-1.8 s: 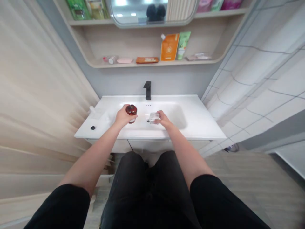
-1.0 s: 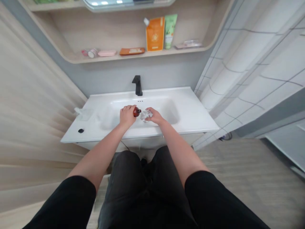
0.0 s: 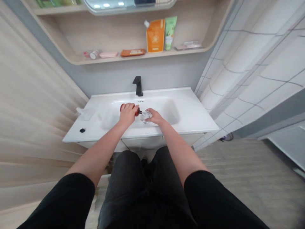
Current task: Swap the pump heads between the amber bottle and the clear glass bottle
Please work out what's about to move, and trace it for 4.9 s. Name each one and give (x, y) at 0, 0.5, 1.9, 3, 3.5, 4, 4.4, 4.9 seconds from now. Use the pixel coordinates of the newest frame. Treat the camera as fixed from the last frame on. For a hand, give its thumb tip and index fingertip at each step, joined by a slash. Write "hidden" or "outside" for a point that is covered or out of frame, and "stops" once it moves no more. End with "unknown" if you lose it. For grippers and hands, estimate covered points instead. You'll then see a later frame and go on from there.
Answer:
amber bottle with white label: (132, 110) (131, 110) (79, 112) (74, 119) (72, 122) stops
square clear glass bottle: (147, 116) (147, 117) (148, 114) (148, 114) (148, 114) (147, 114) (148, 115) (152, 140)
black round cap: (82, 130) (82, 130) (82, 130) (82, 130) (86, 132) (91, 134) (95, 136) (137, 135)
left hand: (135, 113)/(140, 107) (135, 113)/(140, 107) (86, 111)/(73, 109) unknown
right hand: (145, 121)/(146, 112) (145, 121)/(146, 112) (148, 118)/(150, 110) (147, 118)/(150, 110) (148, 117)/(150, 110) (147, 118)/(150, 110) (147, 121)/(150, 111) (149, 148)/(153, 129)

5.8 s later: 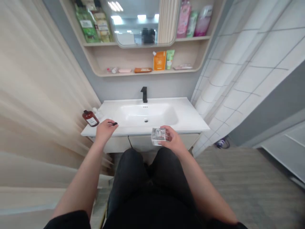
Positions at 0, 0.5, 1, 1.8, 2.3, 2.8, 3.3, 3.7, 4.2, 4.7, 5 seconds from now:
square clear glass bottle: (159, 136) (160, 131) (159, 130) (153, 144) (153, 145) (154, 149) (154, 150) (153, 150) (154, 151) (153, 150) (153, 147)
black round cap: (115, 124) (104, 126) stops
white pump head with tube: (110, 119) (110, 119) (118, 122) (144, 130) (143, 133) (148, 142) (148, 143) (150, 143) (153, 142) (151, 143) (150, 142)
left hand: (117, 125)/(114, 123) (107, 124)/(105, 125) (115, 117)/(113, 117) (145, 132)/(147, 130) (144, 136)/(146, 134) (150, 145)/(151, 146) (153, 151)/(158, 139) (150, 147)/(150, 131) (150, 147)/(149, 128) (153, 149)/(150, 129) (155, 148)/(151, 131)
right hand: (158, 142)/(160, 129) (160, 137)/(163, 126) (158, 137)/(161, 126) (151, 150)/(153, 136) (151, 151)/(154, 137) (149, 156)/(152, 140) (150, 159)/(152, 141) (151, 158)/(153, 140) (152, 159)/(155, 140) (152, 159)/(154, 139) (150, 156)/(153, 138)

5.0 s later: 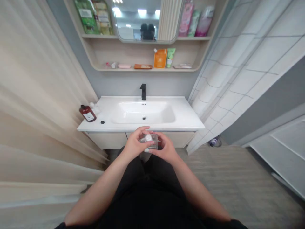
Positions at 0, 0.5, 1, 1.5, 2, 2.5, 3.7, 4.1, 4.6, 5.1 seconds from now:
square clear glass bottle: (152, 143) (151, 140) (181, 103) stops
small clear bottle: (96, 110) (96, 110) (96, 110) (96, 110) (98, 110) (99, 109) (150, 117) stops
white pump head with tube: (149, 138) (149, 133) (182, 100) stops
white pump head with tube: (92, 105) (92, 105) (92, 105) (92, 105) (92, 105) hidden (146, 113) stops
left hand: (154, 144)/(150, 128) (150, 138)/(153, 126) (133, 122)/(134, 118) (132, 123)/(134, 119) (115, 97)/(112, 97) (116, 95)/(112, 98) (150, 117)/(145, 109) stops
right hand: (148, 151)/(152, 134) (153, 147)/(150, 134) (177, 105)/(184, 102) (177, 105)/(188, 102) (160, 121)/(161, 122) (161, 121)/(163, 122) (148, 120)/(150, 114) stops

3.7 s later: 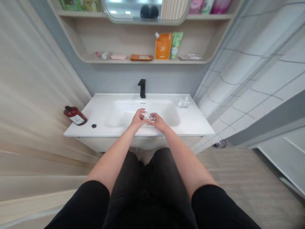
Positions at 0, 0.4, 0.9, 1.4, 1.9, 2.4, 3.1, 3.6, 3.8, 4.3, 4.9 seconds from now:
amber bottle with white label: (76, 116) (76, 116) (76, 116) (76, 116) (76, 116) (76, 116) (76, 116) (85, 107) (89, 103) (135, 114) (139, 115)
white pump head with tube: (145, 115) (146, 116) (146, 117) (146, 116) (143, 110) (106, 121) (74, 128) (86, 127) stops
left hand: (149, 121)/(144, 111) (149, 122)/(144, 108) (149, 122)/(143, 109) (149, 121)/(146, 110) (144, 112)/(145, 108) (109, 121)/(103, 121) (82, 124)/(74, 125) unknown

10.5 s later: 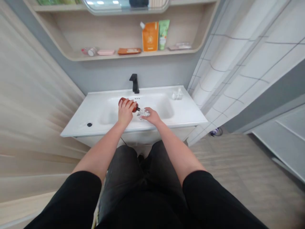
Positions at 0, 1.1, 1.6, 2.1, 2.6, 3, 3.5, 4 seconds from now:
amber bottle with white label: (129, 104) (130, 102) (130, 102) (130, 101) (131, 100) (131, 99) (132, 98) (134, 96)
left hand: (131, 109)/(137, 103) (132, 107)/(138, 102) (133, 107)/(139, 101) (133, 106)/(139, 101) (133, 105)/(140, 101) (134, 105)/(140, 101) (134, 104)/(141, 101) (138, 102)/(143, 101)

